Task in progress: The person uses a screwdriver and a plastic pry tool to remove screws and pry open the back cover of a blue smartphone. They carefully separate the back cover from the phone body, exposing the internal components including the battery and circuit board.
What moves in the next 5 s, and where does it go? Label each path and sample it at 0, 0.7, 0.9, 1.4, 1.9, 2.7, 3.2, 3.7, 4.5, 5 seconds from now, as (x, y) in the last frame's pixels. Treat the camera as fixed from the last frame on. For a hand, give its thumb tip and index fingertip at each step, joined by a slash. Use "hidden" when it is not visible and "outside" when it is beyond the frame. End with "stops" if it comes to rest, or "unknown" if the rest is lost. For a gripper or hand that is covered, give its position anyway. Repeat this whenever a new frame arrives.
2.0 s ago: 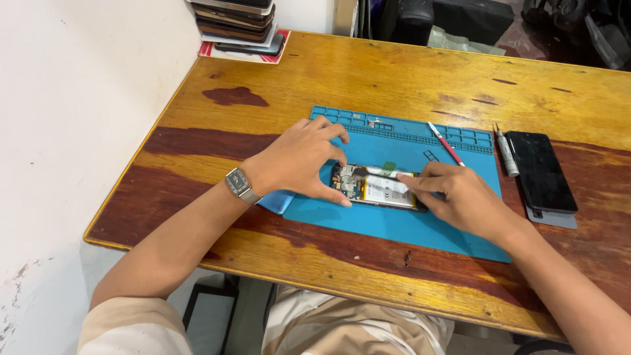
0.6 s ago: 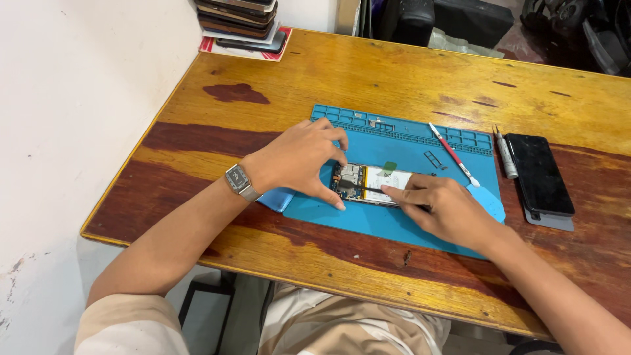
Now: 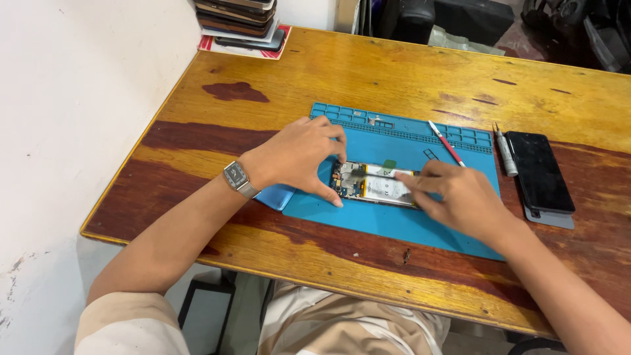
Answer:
black cleaning brush: (398, 177) (382, 178) (384, 189) (384, 180) (392, 185) (387, 189) (392, 185) (409, 172) (459, 168) (460, 178)
left hand: (336, 208)/(334, 164) (333, 210)/(332, 159) (331, 208)/(333, 158) (331, 207)/(333, 158) (329, 209)/(333, 160) (347, 211)/(341, 158) outside unknown
right hand: (412, 190)/(402, 180) (398, 196)/(377, 174) (398, 202)/(380, 185) (398, 193)/(384, 179) (409, 198)/(391, 181) (400, 203)/(388, 187) (404, 197)/(395, 182) (423, 185)/(413, 170) (467, 159)/(480, 165) (466, 166)/(479, 162)

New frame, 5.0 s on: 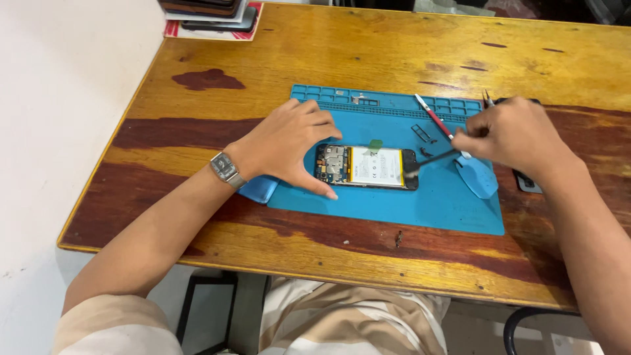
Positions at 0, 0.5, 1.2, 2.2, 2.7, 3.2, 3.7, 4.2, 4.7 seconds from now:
black cleaning brush: (450, 154) (438, 153) (381, 154) (453, 102) (443, 116) stops
red-handled pry tool: (443, 127) (443, 127) (443, 127) (443, 127) (443, 127) (443, 131) (441, 123) (449, 117) (449, 141)
left hand: (330, 202)/(331, 137) (319, 170)/(315, 121) (313, 191)/(315, 135) (357, 212)/(359, 140) (359, 219)/(360, 161) (359, 219)/(360, 161) (359, 223)/(369, 156) (359, 222)/(370, 159) (356, 196)/(368, 163)
right hand: (456, 141)/(469, 135) (446, 141)/(455, 135) (395, 152)/(416, 153) (459, 102)/(477, 113) (442, 141)/(453, 133) (442, 147)/(452, 135) (445, 116)/(452, 113) (439, 115)/(435, 120) (430, 144)/(428, 134)

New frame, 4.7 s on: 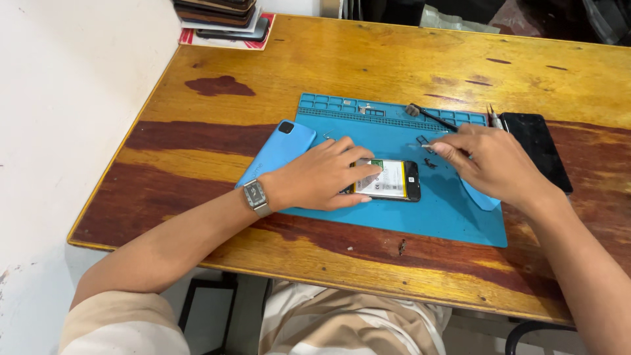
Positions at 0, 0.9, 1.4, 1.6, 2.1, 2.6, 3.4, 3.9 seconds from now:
red-handled pry tool: (456, 152) (430, 172) (426, 173) (427, 173) (429, 176) (429, 173) (423, 187) (439, 158)
opened smartphone with exposed battery: (375, 179) (375, 179) (375, 179) (375, 179) (375, 179) (375, 179) (365, 175) (377, 152)
left hand: (363, 203)/(376, 171) (361, 204)/(376, 171) (360, 204)/(375, 173) (360, 204)/(374, 172) (361, 204)/(376, 173) (362, 204)/(376, 172) (335, 199)/(355, 150) (345, 156)/(346, 145)
right hand: (436, 154)/(434, 144) (431, 181)/(404, 166) (426, 181)/(400, 167) (431, 182)/(402, 167) (431, 182)/(402, 169) (428, 181)/(401, 167) (407, 199)/(400, 166) (415, 163)/(411, 146)

